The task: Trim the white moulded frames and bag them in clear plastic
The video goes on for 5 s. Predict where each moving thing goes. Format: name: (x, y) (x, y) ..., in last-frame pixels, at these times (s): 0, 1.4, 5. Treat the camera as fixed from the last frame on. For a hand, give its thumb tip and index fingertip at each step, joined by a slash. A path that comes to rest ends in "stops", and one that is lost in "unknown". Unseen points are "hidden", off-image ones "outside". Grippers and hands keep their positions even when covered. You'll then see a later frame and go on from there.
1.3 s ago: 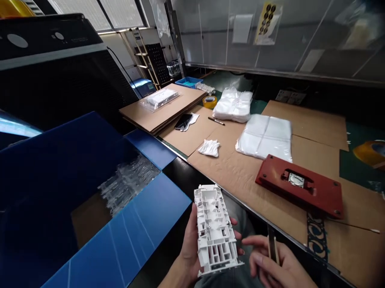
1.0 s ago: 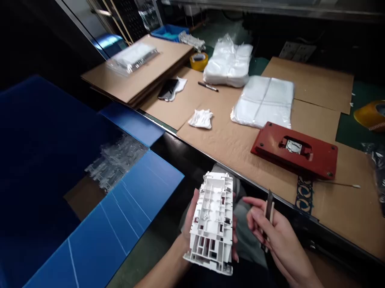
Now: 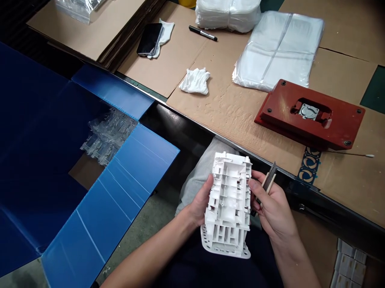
cream utility knife: (266, 184) (271, 189) (248, 207)
left hand: (212, 174)/(247, 190) (239, 230)/(237, 172) unknown
right hand: (249, 180)/(246, 173) (254, 183)/(249, 177) (263, 219)/(251, 203)

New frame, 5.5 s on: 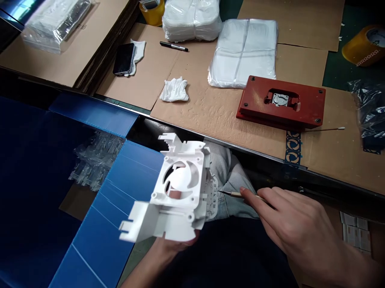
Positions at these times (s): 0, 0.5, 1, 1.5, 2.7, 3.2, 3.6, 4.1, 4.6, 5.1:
white moulded plastic frame: hidden (178, 174) (193, 177) (215, 181) (202, 171) (179, 165) (170, 167) (167, 168) stops
cream utility knife: (241, 195) (246, 187) (261, 189) (241, 181) (247, 163) (248, 168) (242, 190) (241, 189) (242, 190) (238, 193)
right hand: (261, 204)/(243, 191) (257, 194)/(249, 182) (249, 192)/(242, 177) (237, 238)/(217, 218) (237, 178)/(222, 171) (242, 168)/(238, 158) (223, 188)/(223, 171) (224, 189)/(225, 171) (223, 188)/(224, 171) (218, 195)/(221, 176)

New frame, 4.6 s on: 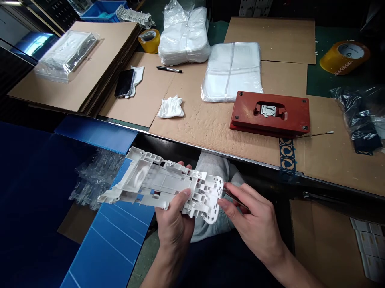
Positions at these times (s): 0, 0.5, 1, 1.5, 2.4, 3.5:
white moulded plastic frame: (165, 185) (163, 185) (161, 186) (157, 181) (220, 243) (230, 242)
cream utility knife: (238, 202) (235, 205) (232, 208) (243, 210) (268, 173) (250, 188)
left hand: (191, 186)/(164, 166) (190, 186)/(162, 167) (188, 187)/(162, 168) (184, 182)/(160, 166) (192, 197)/(237, 217) (204, 204)/(235, 209)
right hand: (220, 202)/(221, 184) (215, 209)/(218, 188) (212, 214)/(216, 193) (227, 206)/(228, 207) (250, 196)/(237, 180) (235, 197)/(240, 192)

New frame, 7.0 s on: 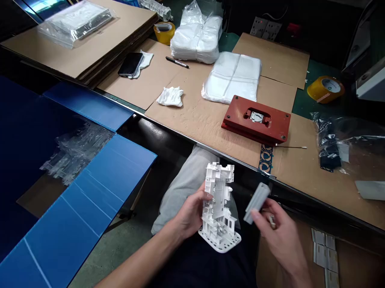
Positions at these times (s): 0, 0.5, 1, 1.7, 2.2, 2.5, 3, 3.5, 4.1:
white moulded plastic frame: (218, 205) (209, 197) (211, 198) (211, 208) (209, 211) (207, 223) (208, 226) (204, 223) (204, 227)
cream utility knife: (271, 219) (231, 206) (233, 203) (235, 198) (234, 209) (232, 228) (229, 237) (223, 234) (223, 238)
silver plate with yellow strips: (257, 202) (216, 190) (217, 191) (214, 198) (211, 200) (208, 217) (207, 222) (204, 218) (205, 221)
left hand: (213, 199)/(217, 179) (209, 205)/(211, 173) (210, 190)/(212, 173) (206, 194)/(220, 185) (221, 216)/(212, 184) (218, 239)/(197, 185) (218, 239)/(200, 192) (214, 239)/(201, 194) (214, 245)/(207, 208)
right hand: (251, 211)/(254, 202) (218, 198)/(220, 185) (220, 196)/(219, 188) (219, 201)/(214, 191) (216, 209)/(214, 193) (212, 225)/(210, 205) (211, 231)/(210, 208) (208, 227)/(208, 210) (207, 233)/(208, 216)

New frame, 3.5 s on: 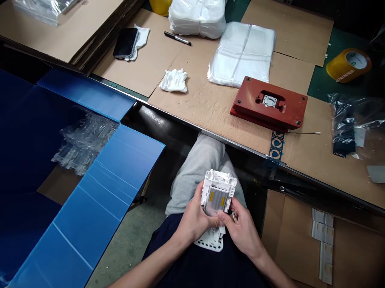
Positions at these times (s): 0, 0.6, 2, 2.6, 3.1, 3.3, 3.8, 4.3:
white moulded plastic frame: (216, 208) (216, 211) (215, 207) (220, 207) (219, 197) (220, 194) (225, 197) (222, 183)
cream utility knife: (235, 217) (234, 220) (233, 214) (248, 204) (289, 178) (284, 165) (294, 168) (327, 190)
silver plate with yellow strips: (216, 203) (216, 206) (216, 198) (221, 192) (219, 186) (219, 184) (223, 185) (225, 182)
black ring gasket: (276, 155) (276, 155) (276, 155) (276, 155) (276, 155) (276, 155) (277, 159) (314, 164)
left hand: (227, 222)/(211, 181) (227, 226)/(217, 194) (224, 222)/(216, 192) (233, 210)/(226, 187) (224, 175)/(220, 172) (222, 172)/(220, 174) (224, 172)/(221, 174) (231, 181)/(222, 169)
right hand: (220, 211)/(218, 196) (219, 216)/(218, 201) (219, 210)/(217, 196) (230, 199)/(226, 184) (275, 168)/(268, 164) (279, 163)/(277, 158) (284, 164)/(284, 161) (313, 171)/(320, 165)

